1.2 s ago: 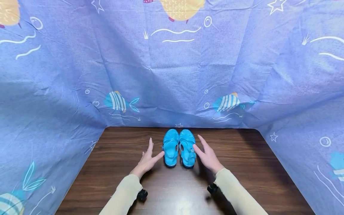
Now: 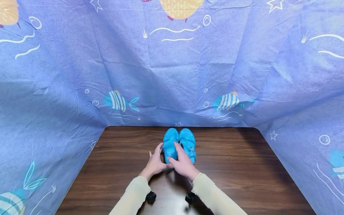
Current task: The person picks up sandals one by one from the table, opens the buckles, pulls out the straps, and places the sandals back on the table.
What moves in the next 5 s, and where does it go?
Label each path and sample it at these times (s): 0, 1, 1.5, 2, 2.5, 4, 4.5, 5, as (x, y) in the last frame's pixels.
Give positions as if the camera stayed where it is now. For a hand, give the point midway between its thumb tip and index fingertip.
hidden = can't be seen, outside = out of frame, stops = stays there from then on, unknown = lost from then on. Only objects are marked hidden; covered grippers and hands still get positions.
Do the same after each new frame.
blue sandal: (170, 146) (170, 146) (169, 149) (168, 151) (167, 154) stops
left hand: (168, 154) (168, 155) (166, 158) (165, 160) (164, 164) (158, 160) stops
right hand: (172, 150) (172, 153) (172, 156) (171, 159) (170, 163) (160, 153) (155, 158) (157, 161)

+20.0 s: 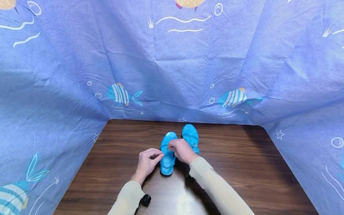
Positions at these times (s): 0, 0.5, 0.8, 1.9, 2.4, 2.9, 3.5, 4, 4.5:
blue sandal: (168, 153) (168, 153) (168, 153) (168, 154) (168, 152) (169, 146) (170, 142) stops
left hand: (162, 155) (162, 155) (162, 155) (163, 164) (162, 163) (164, 158) (164, 154) (162, 159) (170, 171)
right hand: (168, 149) (165, 155) (164, 156) (169, 164) (171, 162) (172, 157) (173, 153) (174, 158) (182, 170)

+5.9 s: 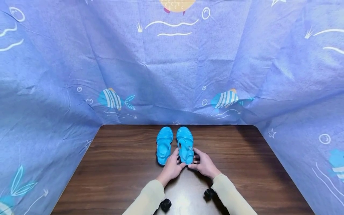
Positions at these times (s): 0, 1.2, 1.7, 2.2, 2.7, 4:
blue sandal: (185, 146) (186, 152) (186, 154) stops
left hand: (182, 156) (183, 164) (183, 167) (182, 170) (188, 164) (194, 161)
right hand: (191, 158) (191, 166) (191, 169) (191, 169) (194, 165) (194, 164)

